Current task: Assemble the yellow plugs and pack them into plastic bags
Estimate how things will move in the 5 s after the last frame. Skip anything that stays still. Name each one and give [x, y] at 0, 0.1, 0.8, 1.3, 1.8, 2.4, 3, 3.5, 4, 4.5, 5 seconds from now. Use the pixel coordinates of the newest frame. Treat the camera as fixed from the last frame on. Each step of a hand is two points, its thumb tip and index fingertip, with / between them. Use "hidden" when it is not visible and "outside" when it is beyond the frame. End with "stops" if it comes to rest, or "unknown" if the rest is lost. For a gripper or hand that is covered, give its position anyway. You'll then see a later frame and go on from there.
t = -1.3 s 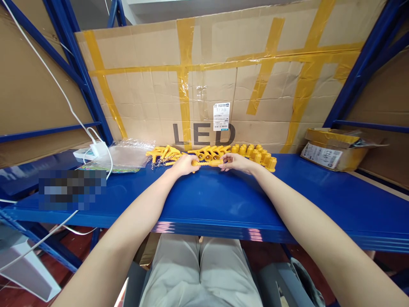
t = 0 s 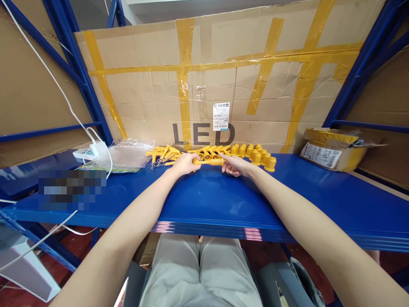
yellow T-handle corkscrew: [199, 162] [199, 162] [198, 162] [198, 161] [198, 162] [199, 162] [198, 161] [208, 140] [192, 146] stops
yellow plastic corkscrew sleeve: [217, 162] [217, 162] [215, 162] [214, 161] [215, 162] [215, 163] [216, 160] [220, 139] [192, 145] [186, 153] [189, 153]
left hand: [199, 165]/[200, 163] [199, 165]/[200, 163] [199, 165]/[199, 163] [202, 166]/[197, 164] [202, 166]/[197, 164] [203, 166]/[198, 163] [204, 166]/[199, 159] [187, 156]/[185, 153] [189, 165]/[186, 163] [190, 165]/[185, 162] [185, 162]/[182, 155]
right hand: [218, 152]/[220, 168] [219, 151]/[220, 169] [216, 156]/[219, 167] [216, 154]/[219, 167] [214, 163]/[216, 165] [216, 156]/[218, 167] [216, 154]/[217, 162] [222, 140]/[225, 139] [199, 150]/[197, 144] [191, 158]/[191, 154] [194, 156]/[191, 153]

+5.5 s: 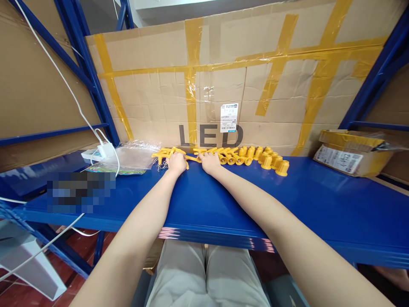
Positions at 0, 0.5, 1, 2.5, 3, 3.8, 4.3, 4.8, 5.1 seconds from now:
yellow T-handle corkscrew: [186, 162] [186, 156] [189, 157] [199, 163] [202, 168] stops
yellow plastic corkscrew sleeve: hidden hidden hidden [263, 164] [249, 165] [237, 164] [233, 166] [232, 167] [229, 166]
left hand: [185, 161]/[186, 160] [186, 148]/[187, 146] [194, 150]/[192, 157] [202, 164]/[198, 164] [205, 172]/[203, 172] [206, 173]/[205, 173] [205, 172]/[205, 173] [205, 172]/[205, 173] [206, 170]/[205, 169]
right hand: [203, 157]/[199, 155] [204, 159]/[201, 155] [213, 158]/[212, 151] [265, 161]/[263, 159] [248, 164]/[249, 158] [234, 168]/[239, 168] [239, 169]/[234, 164] [236, 170]/[229, 166] [232, 170]/[227, 165]

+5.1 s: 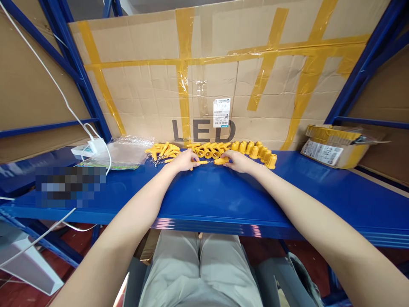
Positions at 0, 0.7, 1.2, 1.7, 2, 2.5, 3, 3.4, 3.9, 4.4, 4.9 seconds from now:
right hand: [224, 164]/[219, 159] [220, 165]/[218, 159] [220, 166]/[221, 157] [219, 151]/[223, 165] [217, 161]/[223, 159] [221, 148]/[225, 166] [220, 152]/[225, 164] [220, 154]/[223, 163] [219, 154]/[223, 164] [218, 158]/[220, 162] [218, 154]/[224, 164]

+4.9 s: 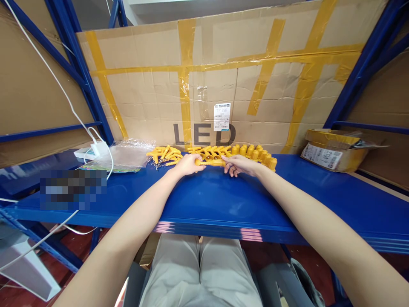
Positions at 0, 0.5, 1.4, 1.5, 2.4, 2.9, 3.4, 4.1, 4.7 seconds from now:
yellow T-handle corkscrew: [201, 163] [201, 163] [201, 163] [202, 162] [194, 142] [187, 147] [187, 149] [189, 148] hidden
yellow plastic corkscrew sleeve: [218, 163] [218, 163] [218, 162] [219, 159] [206, 141] [192, 152] [190, 155] hidden hidden
left hand: [206, 167]/[202, 164] [206, 167]/[201, 164] [207, 168]/[203, 162] [209, 168]/[205, 156] [179, 167]/[184, 159] [181, 166]/[184, 160] [181, 166]/[184, 160] [177, 157]/[178, 147] [181, 150]/[180, 144]
right hand: [218, 157]/[224, 167] [220, 154]/[221, 168] [220, 155]/[218, 162] [221, 153]/[218, 158] [202, 144]/[201, 138] [188, 156]/[183, 154] [187, 155]/[184, 156] [189, 157]/[186, 149] [188, 158]/[185, 151]

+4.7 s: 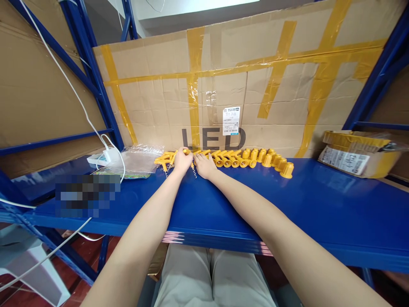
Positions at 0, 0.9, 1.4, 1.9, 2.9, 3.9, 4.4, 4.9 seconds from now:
yellow T-handle corkscrew: [189, 158] [200, 168] [202, 171] [202, 172] [205, 169] stops
yellow plastic corkscrew sleeve: [287, 170] [287, 169] [287, 169] [280, 171] [238, 167] [228, 170] stops
left hand: [190, 155]/[189, 149] [200, 165]/[205, 162] [206, 174]/[204, 167] [206, 175]/[205, 168] [209, 172]/[208, 165] [212, 174]/[212, 167] [209, 173]/[208, 171] [205, 175]/[208, 170]
right hand: [197, 163]/[194, 156] [252, 161]/[250, 148] [288, 158]/[290, 158] [273, 172]/[274, 170] [241, 172]/[236, 163] [232, 172]/[222, 166] [229, 174]/[222, 162] [228, 163]/[232, 170]

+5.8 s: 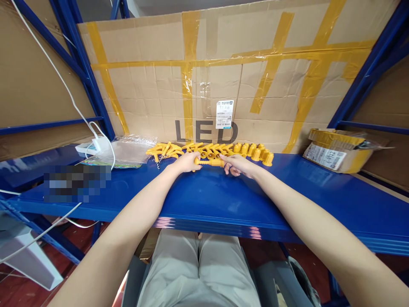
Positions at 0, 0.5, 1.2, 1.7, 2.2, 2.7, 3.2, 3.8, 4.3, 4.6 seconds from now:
yellow T-handle corkscrew: [199, 161] [199, 161] [199, 161] [199, 161] [200, 160] [200, 161] [202, 160] [228, 137] [233, 134] [232, 144]
yellow plastic corkscrew sleeve: [217, 162] [217, 161] [217, 162] [216, 161] [218, 161] [219, 162] [220, 157] [244, 141] [248, 140] [239, 151]
left hand: [200, 167]/[201, 162] [203, 167]/[198, 162] [205, 166]/[198, 162] [206, 166]/[199, 162] [206, 166]/[199, 161] [207, 166]/[201, 161] [209, 167]/[204, 159] [181, 161]/[183, 155] [183, 161]/[184, 158] [183, 161]/[184, 158]
right hand: [218, 154]/[225, 165] [217, 159]/[223, 166] [216, 163]/[223, 166] [217, 160]/[227, 168] [218, 155]/[223, 167] [220, 156]/[223, 165] [224, 152]/[223, 158] [245, 138]/[250, 141] [242, 142]/[246, 137] [238, 153]/[235, 146]

